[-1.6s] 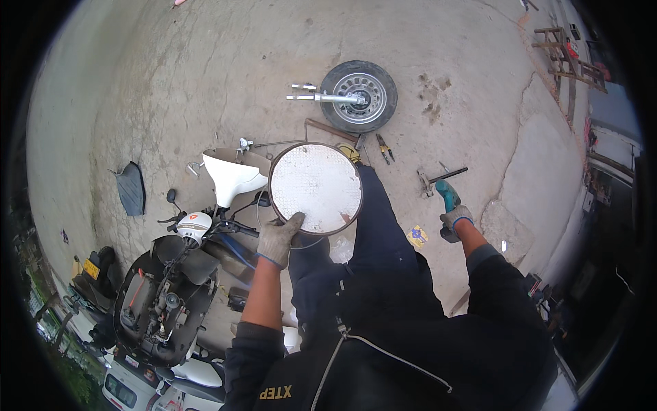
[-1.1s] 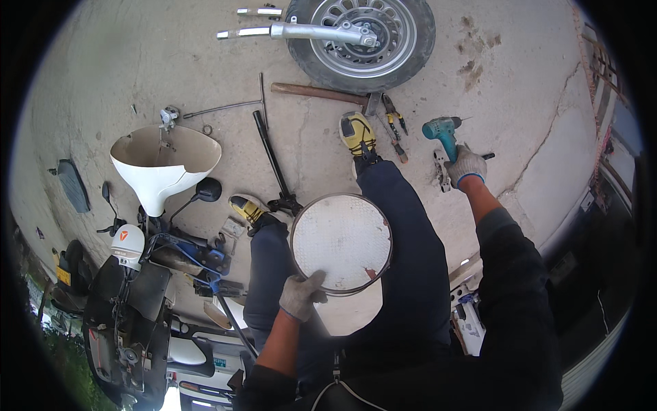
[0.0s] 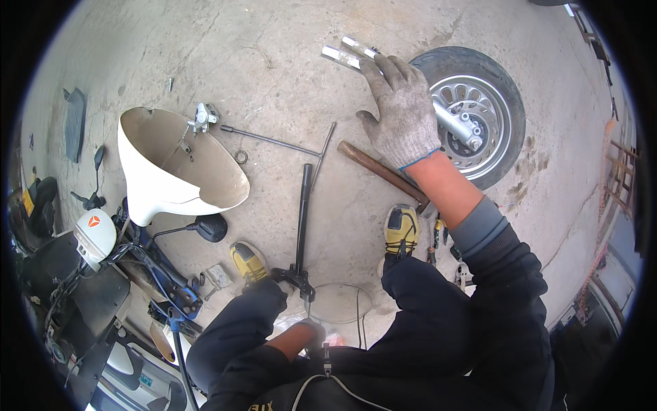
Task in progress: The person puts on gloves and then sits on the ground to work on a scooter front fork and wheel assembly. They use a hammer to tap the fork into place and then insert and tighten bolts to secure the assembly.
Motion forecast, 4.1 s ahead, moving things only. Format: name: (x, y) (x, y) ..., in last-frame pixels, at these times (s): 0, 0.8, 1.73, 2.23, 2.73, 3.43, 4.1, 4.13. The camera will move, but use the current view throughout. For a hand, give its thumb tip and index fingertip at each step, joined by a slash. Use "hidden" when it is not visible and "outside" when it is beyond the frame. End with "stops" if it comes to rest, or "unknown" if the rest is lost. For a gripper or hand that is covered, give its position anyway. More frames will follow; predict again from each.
scooter wheel with silver fork legs: (462, 118) (526, 211) (362, 399) (368, 388) (362, 390) (335, 357) (339, 359) (340, 363)
black steering stem with yoke: (302, 231) (302, 231) (302, 231) (302, 231) (302, 231) (306, 215) (300, 192) (298, 187)
left hand: (311, 355)/(317, 342) (427, 220)/(397, 121) (352, 334)/(333, 327) (356, 333)/(339, 335) (342, 336)/(332, 328) (296, 259)/(300, 269) (300, 263)/(304, 264) (299, 264)/(301, 265)
right hand: (370, 107)/(370, 63) (556, 154)/(553, 155) (419, 315)/(412, 311) (405, 280)/(415, 263) (418, 276)/(406, 276) (426, 345)/(416, 341) (436, 339)/(425, 338) (437, 341)/(427, 340)

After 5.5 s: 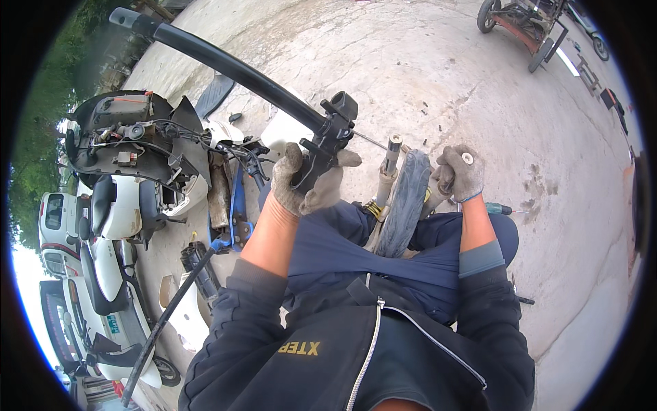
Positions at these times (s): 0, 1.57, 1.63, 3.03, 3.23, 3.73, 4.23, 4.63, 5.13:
scooter wheel with silver fork legs: (404, 203) (417, 209) (418, 209) (413, 208) (414, 202) (402, 208) (404, 210) (400, 207) (402, 204)
black steering stem with yoke: (267, 90) (497, 133) (497, 133) (515, 110) (518, 88) (475, 65) (469, 90) (468, 98) (460, 110)
left hand: (283, 144)/(354, 166) (431, 167)/(405, 197) (432, 160)/(407, 195) (401, 163)/(404, 157) (401, 167)/(403, 149) (411, 167)/(403, 143) (410, 165)/(409, 143) (403, 158)/(411, 142) (400, 122)/(415, 137)
right hand: (447, 149)/(443, 159) (451, 162)/(443, 128) (447, 163)/(445, 127) (480, 111)/(464, 135) (466, 96)/(462, 124) (429, 112)/(442, 136) (424, 113)/(438, 137) (420, 117)/(437, 136) (475, 118)/(460, 119)

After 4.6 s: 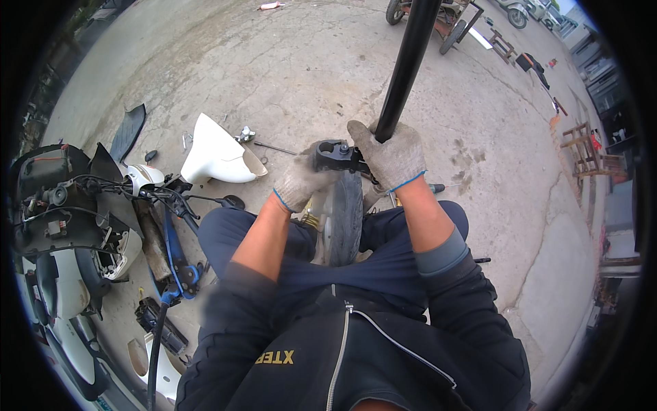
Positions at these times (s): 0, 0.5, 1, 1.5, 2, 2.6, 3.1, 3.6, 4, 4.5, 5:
scooter wheel with silver fork legs: (343, 218) (347, 216) (352, 215) (356, 216) (357, 215) (352, 215) (339, 214) (335, 216) (333, 210) (334, 216) (336, 222)
black steering stem with yoke: (395, 98) (388, 111) (353, 104) (353, 111) (355, 109) (374, 117) (403, 117) (408, 114) (402, 117) (396, 105) (391, 111)
left hand: (336, 169)/(339, 151) (327, 133)/(343, 146) (316, 139)/(330, 150) (315, 139)/(325, 148) (317, 140)/(327, 148) (319, 140)/(333, 153) (315, 130)/(344, 148) (322, 136)/(346, 152) (314, 136)/(342, 152) (316, 138)/(339, 151) (309, 141)/(326, 153)
right hand: (350, 126)/(368, 142) (408, 118)/(389, 120) (405, 135)/(380, 146) (392, 143)/(373, 154) (383, 171)/(369, 150) (390, 151)/(376, 141) (385, 77)/(363, 103) (389, 70)/(376, 104) (371, 81)/(363, 109) (362, 78)/(356, 109) (352, 93)/(349, 118)

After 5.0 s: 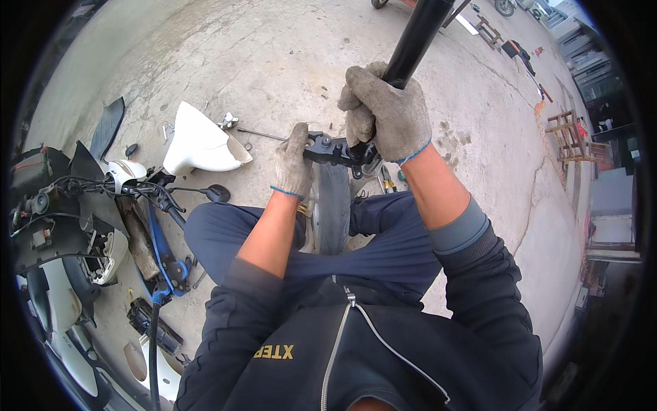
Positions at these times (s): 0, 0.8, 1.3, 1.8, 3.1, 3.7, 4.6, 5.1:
scooter wheel with silver fork legs: (330, 208) (362, 187) (372, 148) (361, 120) (340, 205) (333, 210) (322, 206) (323, 207)
black steering stem with yoke: (388, 92) (294, 78) (298, 88) (311, 94) (354, 71) (360, 75) (400, 74) (410, 76)
wooden-handled hammer: hidden (354, 155) (354, 155) (345, 154) (441, 166) (426, 178) (439, 194) (326, 186)
left hand: (299, 125)/(316, 137) (340, 127)/(331, 119) (341, 132)/(322, 114) (355, 125)/(329, 114) (364, 148)/(344, 141) (361, 153)/(340, 142) (322, 163)/(319, 142) (331, 152)/(321, 141)
right hand: (353, 73)/(348, 99) (428, 113)/(439, 101) (364, 189)/(362, 187) (348, 164)/(348, 166) (424, 155)/(409, 126) (417, 161)/(413, 145) (447, 213)/(438, 165) (332, 152)/(327, 168)

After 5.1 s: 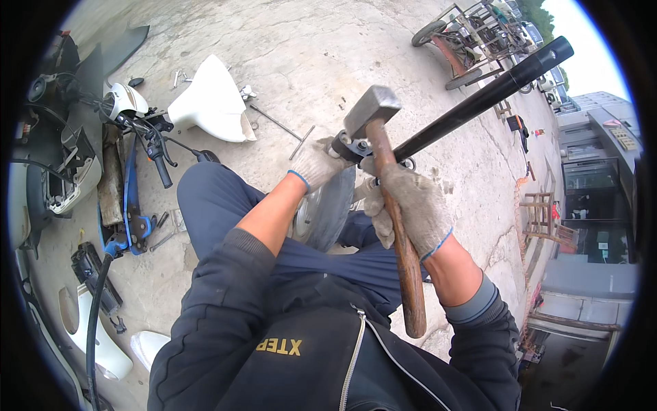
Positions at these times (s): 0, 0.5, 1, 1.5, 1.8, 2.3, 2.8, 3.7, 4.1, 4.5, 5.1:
scooter wheel with silver fork legs: (326, 209) (325, 209) (324, 210) (322, 214) (325, 207) (326, 208) (325, 209) (321, 208) (319, 212) (324, 221) (358, 178)
black steering stem with yoke: (447, 123) (419, 139) (444, 113) (400, 107) (396, 114) (388, 111) (381, 110) (344, 95) (362, 112) (379, 113) (442, 119)
wooden-handled hammer: (392, 190) (467, 142) (411, 159) (373, 213) (499, 216) (442, 216) (471, 214) hidden hidden hidden hidden
left hand: (354, 161)/(345, 147) (350, 163)/(341, 148) (343, 158)/(341, 148) (323, 161)/(324, 149) (329, 161)/(324, 152) (324, 161)/(323, 149) (321, 162)/(318, 154) (311, 155)/(312, 150) (303, 166)/(304, 160) (309, 165)/(314, 151) (376, 127)/(360, 113)
right hand: (399, 163)/(376, 175) (468, 160)/(420, 125) (401, 158)/(384, 152) (365, 224)/(360, 230) (493, 223)/(474, 203) (441, 206)/(426, 202) (465, 195)/(453, 192) (356, 313)/(355, 318) (453, 203)/(457, 187) (333, 194)/(322, 174) (416, 115)/(408, 131)

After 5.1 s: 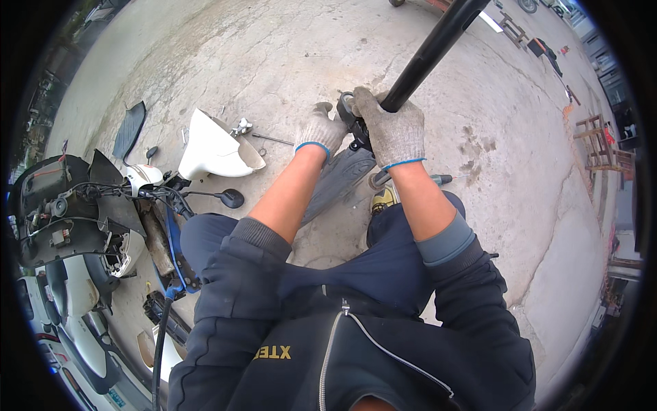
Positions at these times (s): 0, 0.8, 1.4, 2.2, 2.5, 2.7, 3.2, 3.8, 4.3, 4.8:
scooter wheel with silver fork legs: (337, 183) (309, 183) (288, 183) (283, 181) (284, 180) (287, 178) (313, 187) (327, 193) (327, 196) (326, 190)
black steering stem with yoke: (411, 77) (183, 97) (145, 156) (150, 158) (153, 156) (154, 161) (164, 174) (182, 157) (181, 156) (168, 159)
wooden-handled hammer: hidden hidden hidden hidden hidden hidden hidden (406, 311) (405, 306) (416, 333)
left hand: (346, 118)/(329, 110) (234, 132)/(264, 131) (191, 154)/(226, 151) (196, 153)/(229, 142) (197, 154)/(226, 144) (194, 155)/(227, 145) (196, 158)/(221, 166) (208, 159)/(218, 166) (211, 161)/(214, 167) (204, 154)/(230, 162)
right hand: (356, 94)/(363, 114) (346, 110)/(361, 81) (334, 197)/(333, 144) (329, 196)/(331, 158) (328, 197)/(330, 158) (324, 196)/(328, 160) (450, 117)/(451, 114) (414, 282)/(418, 281) (403, 298)/(412, 302) (397, 310)/(402, 313)

